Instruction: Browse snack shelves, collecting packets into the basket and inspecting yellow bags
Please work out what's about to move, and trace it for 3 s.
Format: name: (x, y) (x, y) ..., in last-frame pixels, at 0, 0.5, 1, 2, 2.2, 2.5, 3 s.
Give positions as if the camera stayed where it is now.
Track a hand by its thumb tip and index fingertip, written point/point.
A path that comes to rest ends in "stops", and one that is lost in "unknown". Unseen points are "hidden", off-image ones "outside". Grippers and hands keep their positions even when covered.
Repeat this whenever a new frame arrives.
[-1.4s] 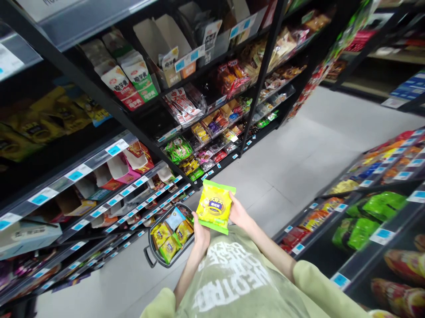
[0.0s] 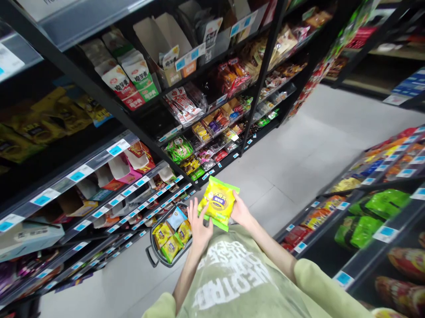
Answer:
yellow snack bag with green edges: (218, 203) (213, 207) (202, 212) (226, 204) (228, 204) stops
left hand: (212, 217)/(207, 207) (217, 225)/(215, 211) (195, 218)/(193, 211) (205, 210)/(208, 203) (204, 210)/(204, 203) (204, 211)/(205, 203) (205, 211)/(209, 205)
right hand: (231, 190)/(221, 191) (224, 196)/(215, 196) (221, 205)/(217, 205) (243, 191)/(237, 192) (244, 191)/(241, 193) (246, 190)/(243, 193) (248, 190)/(244, 194)

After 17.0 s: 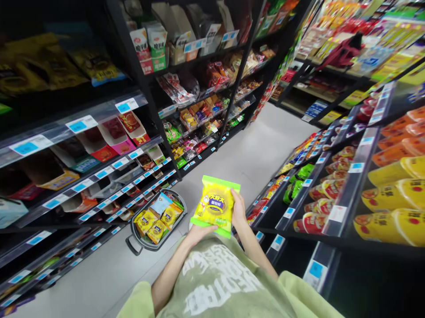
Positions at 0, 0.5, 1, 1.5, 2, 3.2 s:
yellow snack bag with green edges: (216, 206) (211, 213) stops
left hand: (217, 227)/(216, 216) (214, 240)/(213, 224) (215, 243)/(214, 230) (213, 239)/(212, 224) (211, 235)/(212, 224) (211, 235)/(210, 220)
right hand: (231, 189)/(230, 192) (229, 193)/(228, 196) (228, 195)/(226, 199) (223, 193)/(221, 195) (224, 191)/(219, 194) (220, 195)/(221, 192)

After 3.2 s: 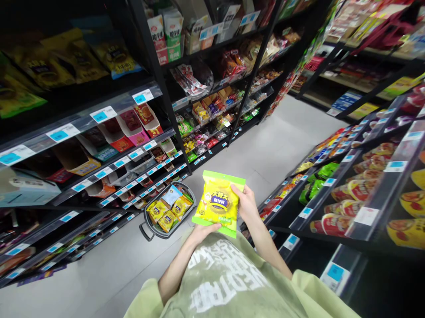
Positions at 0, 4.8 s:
yellow snack bag with green edges: (219, 203) (232, 198)
left hand: (221, 225)/(220, 211) (226, 228)/(233, 226)
right hand: (231, 185)/(232, 184) (207, 215)/(210, 209)

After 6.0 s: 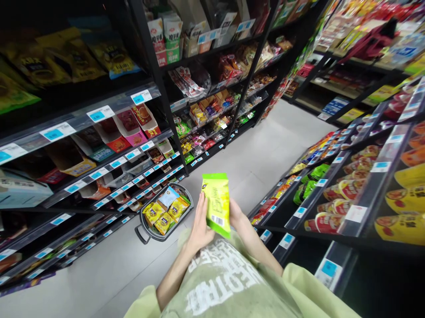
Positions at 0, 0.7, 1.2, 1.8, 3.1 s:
yellow snack bag with green edges: (216, 204) (202, 199) stops
left hand: (216, 224)/(207, 199) (204, 217)/(201, 203) stops

